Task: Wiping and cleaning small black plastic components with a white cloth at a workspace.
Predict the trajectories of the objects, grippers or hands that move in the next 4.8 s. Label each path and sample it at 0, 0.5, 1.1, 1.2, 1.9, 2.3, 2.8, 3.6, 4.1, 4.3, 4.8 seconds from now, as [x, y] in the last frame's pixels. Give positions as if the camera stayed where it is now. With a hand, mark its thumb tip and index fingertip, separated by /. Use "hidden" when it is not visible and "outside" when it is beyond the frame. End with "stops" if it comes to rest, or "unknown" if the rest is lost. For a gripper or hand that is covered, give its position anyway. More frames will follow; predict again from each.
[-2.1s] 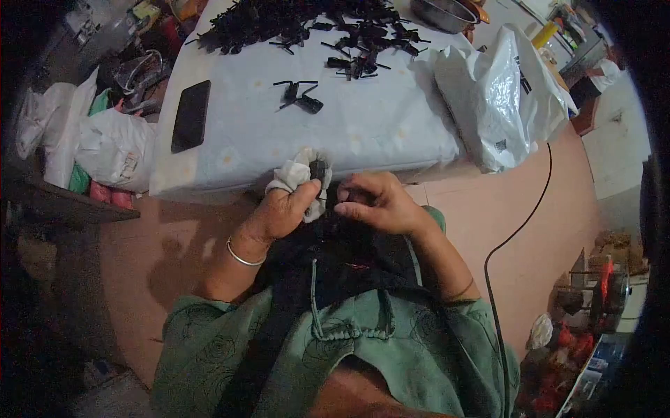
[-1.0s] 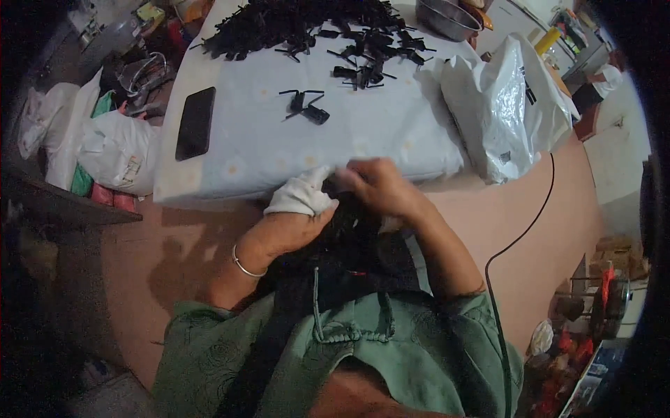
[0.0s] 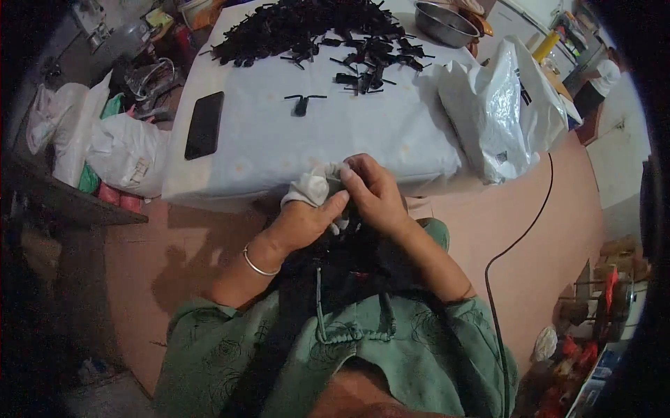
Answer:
white cloth: [311, 188] [310, 192] [309, 195] [310, 199] [298, 177] [301, 177] [305, 186] [290, 192] [273, 182] [293, 192] [305, 194]
black plastic component: [341, 178] [343, 182] [336, 182] [334, 187] [323, 170] [322, 170] [329, 182] hidden hidden hidden hidden
black plastic component: [301, 106] [301, 106] [301, 106] [301, 106] [301, 106] [301, 106] [301, 106] [301, 106] [311, 171] [332, 185] [340, 191]
left hand: [344, 193]/[347, 175] [338, 194]/[340, 180] [336, 193]/[338, 176] [337, 196]/[338, 180] [328, 181]/[328, 164] [327, 179]/[330, 159] [329, 195]/[329, 178] [320, 194]/[319, 184] [301, 175]/[301, 155] [326, 199]/[330, 178] [338, 206]/[340, 184]
right hand: [341, 177]/[342, 169] [347, 179]/[357, 177] [338, 185]/[338, 196] [337, 184]/[337, 195] [345, 190]/[346, 193] [352, 191]/[355, 188] [344, 189]/[351, 196] [307, 130]/[325, 129] [321, 175]/[331, 161] [335, 199]/[340, 177] [348, 184]/[358, 182]

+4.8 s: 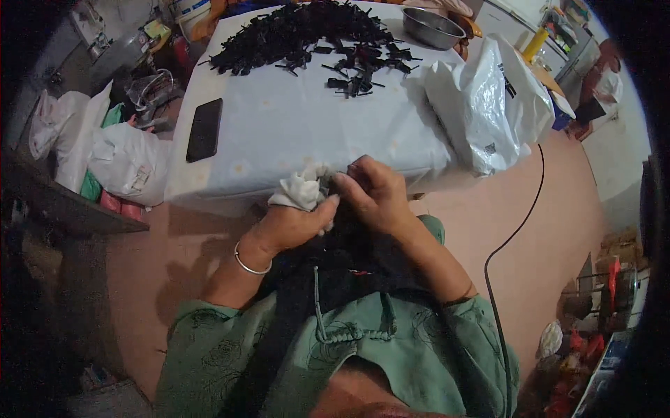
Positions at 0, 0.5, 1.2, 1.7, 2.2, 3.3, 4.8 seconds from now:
white cloth: [300, 190] [301, 194] [305, 188] [315, 193] [311, 99] [356, 66] [284, 113]
bunch of black plastic components: [360, 68] [360, 68] [360, 68] [360, 68] [360, 68] [342, 109] [340, 109]
left hand: [331, 201]/[333, 180] [331, 191]/[330, 179] [330, 191]/[334, 171] [335, 206]/[337, 189] [343, 108]/[342, 91] [380, 94]/[366, 83] [307, 114]/[313, 98]
right hand: [340, 179]/[350, 177] [330, 184]/[336, 198] [340, 188]/[344, 189] [337, 188]/[340, 196] [384, 146]/[389, 157] [378, 147]/[384, 153] [361, 91]/[362, 104]

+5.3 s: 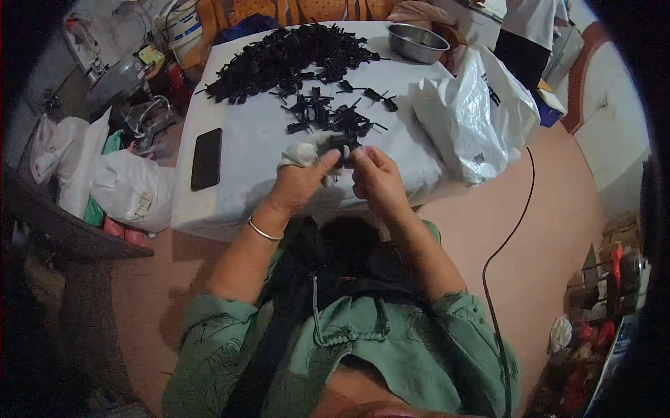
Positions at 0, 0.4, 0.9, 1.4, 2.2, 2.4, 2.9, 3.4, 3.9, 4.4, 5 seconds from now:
white cloth: [304, 154] [298, 181] [304, 214] [311, 218] [315, 212] [311, 208] [320, 219] [322, 220] [299, 205] [295, 187] [307, 206]
black plastic component: [343, 153] [326, 179] [333, 205] [338, 203] [336, 203] [333, 205] [336, 208] [339, 210] hidden hidden hidden
black plastic component: hidden hidden [329, 162] [329, 162] [329, 162] [329, 162] [329, 162] [329, 162] [329, 160] [331, 180] [334, 204]
left hand: [333, 154]/[336, 141] [328, 187]/[327, 182] [335, 218]/[338, 204] [339, 216]/[340, 202] [338, 215]/[339, 194] [331, 211]/[337, 199] [339, 222]/[343, 211] [342, 226]/[344, 214] [325, 200]/[324, 185] [322, 188]/[315, 174] [326, 213]/[330, 196]
right hand: [359, 149]/[355, 154] [332, 223]/[332, 203] [341, 200]/[351, 207] [337, 205]/[335, 216] [342, 210]/[346, 214] [345, 208]/[350, 213] [340, 213]/[344, 217] [338, 217]/[342, 223] [349, 172]/[342, 160] [348, 211]/[335, 195] [336, 232]/[336, 223]

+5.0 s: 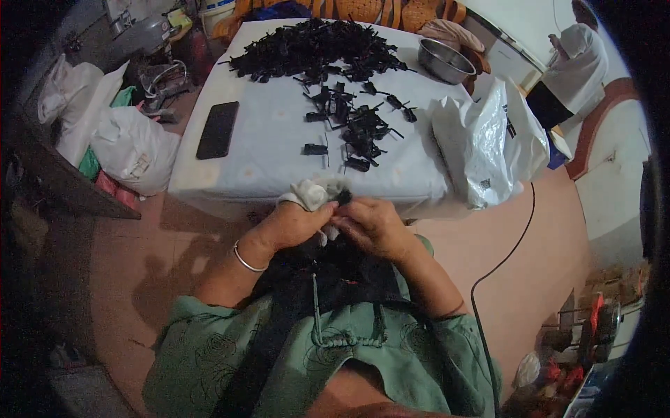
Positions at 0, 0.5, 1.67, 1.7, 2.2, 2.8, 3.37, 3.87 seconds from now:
white cloth: [312, 194] [310, 200] [315, 215] [315, 213] [318, 204] [328, 208] [315, 198] [315, 191]
black plastic component: [357, 164] [357, 164] [357, 164] [357, 164] [357, 164] [357, 164] [360, 163] [345, 185]
left hand: [330, 206]/[337, 190] [340, 207]/[341, 192] [341, 213]/[343, 199] [342, 211]/[343, 197] [338, 207]/[343, 187] [345, 212]/[353, 200] [339, 201]/[345, 188] [342, 194]/[345, 176]
right hand: [338, 226]/[340, 217] [345, 208]/[358, 210] [344, 206]/[339, 219] [345, 207]/[340, 219] [353, 213]/[355, 213] [348, 212]/[349, 221] [369, 176]/[373, 161] [351, 221]/[355, 203]

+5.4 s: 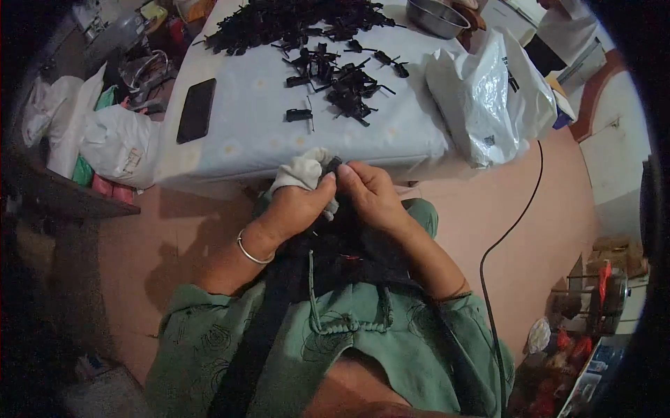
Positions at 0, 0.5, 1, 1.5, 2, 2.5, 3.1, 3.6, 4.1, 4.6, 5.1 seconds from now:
white cloth: [300, 175] [299, 162] [310, 175] [310, 177] [270, 171] [273, 166] [301, 180] [288, 176] [285, 171] [291, 179] [293, 180]
black plastic component: [332, 167] [327, 154] [339, 171] [330, 166] hidden hidden hidden hidden hidden hidden hidden
black plastic component: [298, 115] [298, 115] [298, 115] [298, 115] [297, 120] [311, 148] [322, 199] [319, 186] [313, 166] [323, 173] [324, 169]
left hand: [330, 176]/[333, 161] [327, 164]/[331, 146] [337, 185]/[348, 163] [333, 182]/[335, 168] [297, 172]/[291, 152] [308, 161]/[299, 146] [319, 187]/[326, 174] [302, 160]/[314, 159] [315, 174]/[319, 157] [328, 187]/[330, 169] [331, 176]/[330, 166]
right hand: [342, 168]/[340, 183] [350, 170]/[346, 170] [342, 178]/[345, 181] [332, 172]/[336, 183] [309, 133]/[323, 133] [320, 168]/[328, 174] [327, 215]/[328, 205] [350, 202]/[349, 194] [340, 201]/[344, 185] [341, 177]/[349, 182] [347, 178]/[348, 183]

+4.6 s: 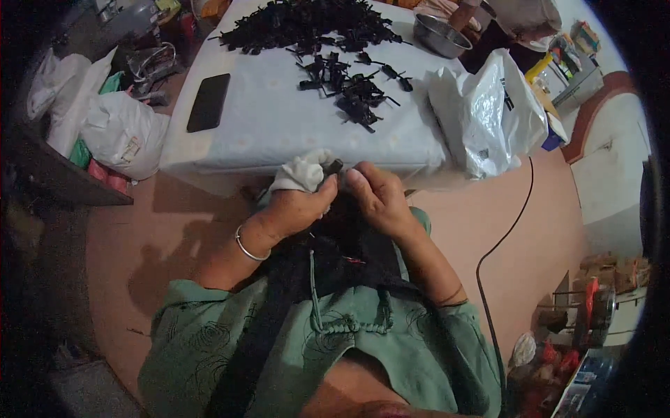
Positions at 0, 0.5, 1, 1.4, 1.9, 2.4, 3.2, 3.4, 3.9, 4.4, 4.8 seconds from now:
white cloth: [300, 173] [305, 173] [316, 179] [322, 181] [305, 173] [325, 168] [306, 143] [306, 156] [311, 172] [306, 162] [312, 169]
black plastic component: hidden hidden hidden hidden [362, 123] [344, 133] [335, 144] [340, 148] [339, 162] [331, 156] [335, 163]
left hand: [335, 184]/[337, 167] [340, 172]/[340, 162] [338, 185]/[345, 173] [345, 186]/[350, 173] [332, 175]/[333, 165] [325, 143]/[336, 145] [331, 138]/[336, 139] [335, 154]/[338, 151] [338, 171]/[340, 160] [332, 165]/[334, 150] [334, 174]/[338, 157]
right hand: [347, 175]/[354, 181] [353, 177]/[352, 182] [349, 183]/[351, 184] [344, 182]/[344, 189] [373, 137]/[375, 132] [365, 153]/[367, 146] [346, 165]/[356, 152] [336, 165]/[351, 159] [342, 168]/[341, 177] [345, 170]/[341, 172] [349, 177]/[349, 174]

